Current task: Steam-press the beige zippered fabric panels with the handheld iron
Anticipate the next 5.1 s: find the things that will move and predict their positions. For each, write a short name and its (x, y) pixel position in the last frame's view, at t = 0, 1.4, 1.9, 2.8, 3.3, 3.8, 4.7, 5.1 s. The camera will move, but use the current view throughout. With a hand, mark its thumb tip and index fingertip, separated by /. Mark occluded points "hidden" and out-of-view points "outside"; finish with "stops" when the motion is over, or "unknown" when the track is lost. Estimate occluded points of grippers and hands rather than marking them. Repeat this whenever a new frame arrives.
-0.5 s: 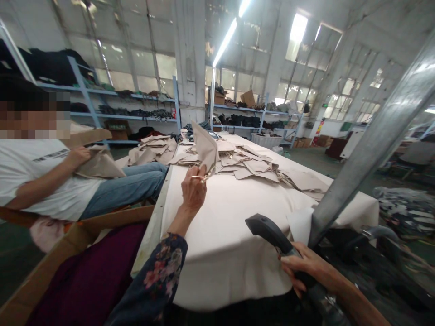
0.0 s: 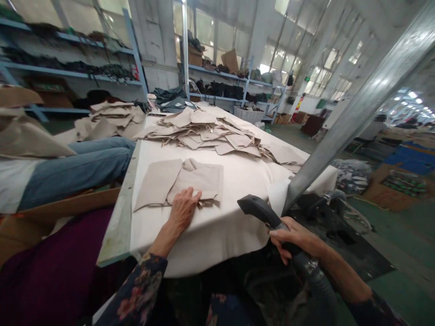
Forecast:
black handheld iron with hose: (266, 214) (226, 189) (193, 200) (171, 206) (194, 198) (188, 198) (178, 199) (182, 186)
beige zippered fabric panel: (180, 183) (177, 182) (177, 181) (176, 179) (179, 178) (181, 178) (180, 176) (178, 175)
left hand: (195, 200)/(201, 193) (195, 200)/(203, 196) (136, 218)/(147, 204) (143, 211)/(153, 203) (168, 189)/(161, 190) (159, 193)/(156, 199) stops
right hand: (270, 232)/(276, 240) (221, 195)/(229, 200) (197, 218)/(206, 219) (170, 224)/(181, 225) (196, 215)/(205, 219) (194, 214)/(199, 213) (183, 216)/(191, 219) (182, 202)/(191, 206)

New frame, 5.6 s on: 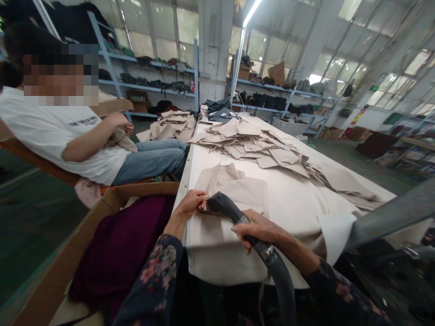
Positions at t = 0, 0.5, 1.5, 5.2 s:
black handheld iron with hose: (230, 209) (232, 209) (246, 211) hidden
right hand: (233, 229)/(239, 233) (237, 230)/(245, 232) (261, 235)/(258, 232) (261, 154)/(262, 151)

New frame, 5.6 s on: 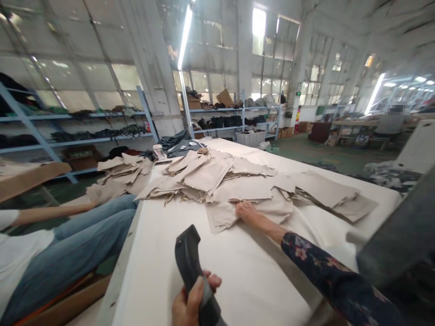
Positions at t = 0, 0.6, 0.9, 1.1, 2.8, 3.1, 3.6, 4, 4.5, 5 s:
black handheld iron with hose: (190, 267) outside outside hidden hidden hidden hidden hidden outside outside
bunch of beige fabric panels: (248, 201) (228, 257) (232, 281) (154, 325) stops
beige zippered fabric panel: (207, 174) (207, 174) (207, 174) (207, 174) (223, 205) (223, 206) (222, 206) (220, 221) (228, 272) (230, 276)
left hand: (204, 273)/(208, 275) outside outside unknown
right hand: (237, 217)/(236, 210) (225, 312)/(224, 311) outside unknown

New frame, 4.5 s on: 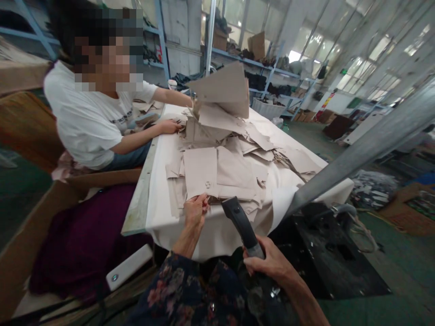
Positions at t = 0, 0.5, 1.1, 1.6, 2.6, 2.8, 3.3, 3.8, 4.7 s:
black handheld iron with hose: (241, 225) (232, 215) (243, 207) (238, 207) (248, 202) (250, 207) (229, 219) (237, 210) (271, 212)
left hand: (209, 193)/(205, 200) (209, 193)/(206, 200) (220, 196)/(214, 192) (207, 191)/(209, 189) (233, 237)/(235, 243) (223, 217)/(221, 228) (197, 215)/(198, 224) (196, 210)/(198, 216) (211, 184)/(208, 189)
right hand: (247, 264)/(246, 256) (234, 249)/(234, 242) (245, 237)/(246, 232) (242, 237)/(242, 232) (249, 224)/(251, 224) (252, 233)/(254, 232) (236, 252)/(238, 246) (236, 235)/(240, 234) (270, 233)/(273, 239)

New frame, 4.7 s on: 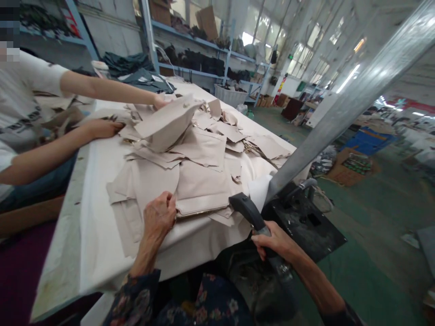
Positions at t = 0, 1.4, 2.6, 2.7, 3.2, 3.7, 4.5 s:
black handheld iron with hose: (250, 213) (199, 208) (220, 224) (216, 234) (184, 240) (203, 244) (188, 209)
left hand: (176, 197)/(174, 204) (170, 199)/(166, 205) (145, 235)/(151, 234) (144, 237)/(150, 236) (122, 257)/(132, 252) (144, 222)/(145, 219) (154, 224)/(158, 219)
right hand: (253, 238)/(257, 243) (211, 234)/(213, 231) (231, 264)/(234, 258) (228, 273)/(230, 268) (196, 269)/(199, 265) (207, 278)/(214, 273) (185, 237)/(196, 238)

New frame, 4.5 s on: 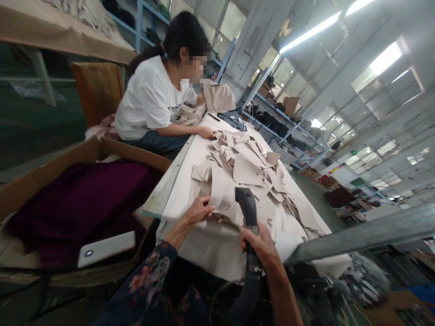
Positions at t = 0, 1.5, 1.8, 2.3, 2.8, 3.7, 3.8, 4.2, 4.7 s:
black handheld iron with hose: (249, 213) (263, 239) (266, 255) (291, 275) (271, 252) (239, 216) (239, 211) (251, 221) (263, 243)
beige zippered fabric panel: (235, 199) (239, 205) (239, 205) (259, 203) (241, 205) (225, 233) (224, 232) (220, 233) (215, 242)
left hand: (218, 208)/(218, 206) (199, 215)/(213, 205) (211, 207)/(219, 204) (251, 190)/(249, 193) (255, 167)/(248, 169) (221, 210)/(224, 201) (218, 210)/(222, 202) (213, 209)/(215, 200) (205, 208)/(208, 201)
right hand: (240, 229)/(243, 236) (258, 262)/(258, 267) (260, 281)/(262, 287) (286, 316)/(285, 318) unknown

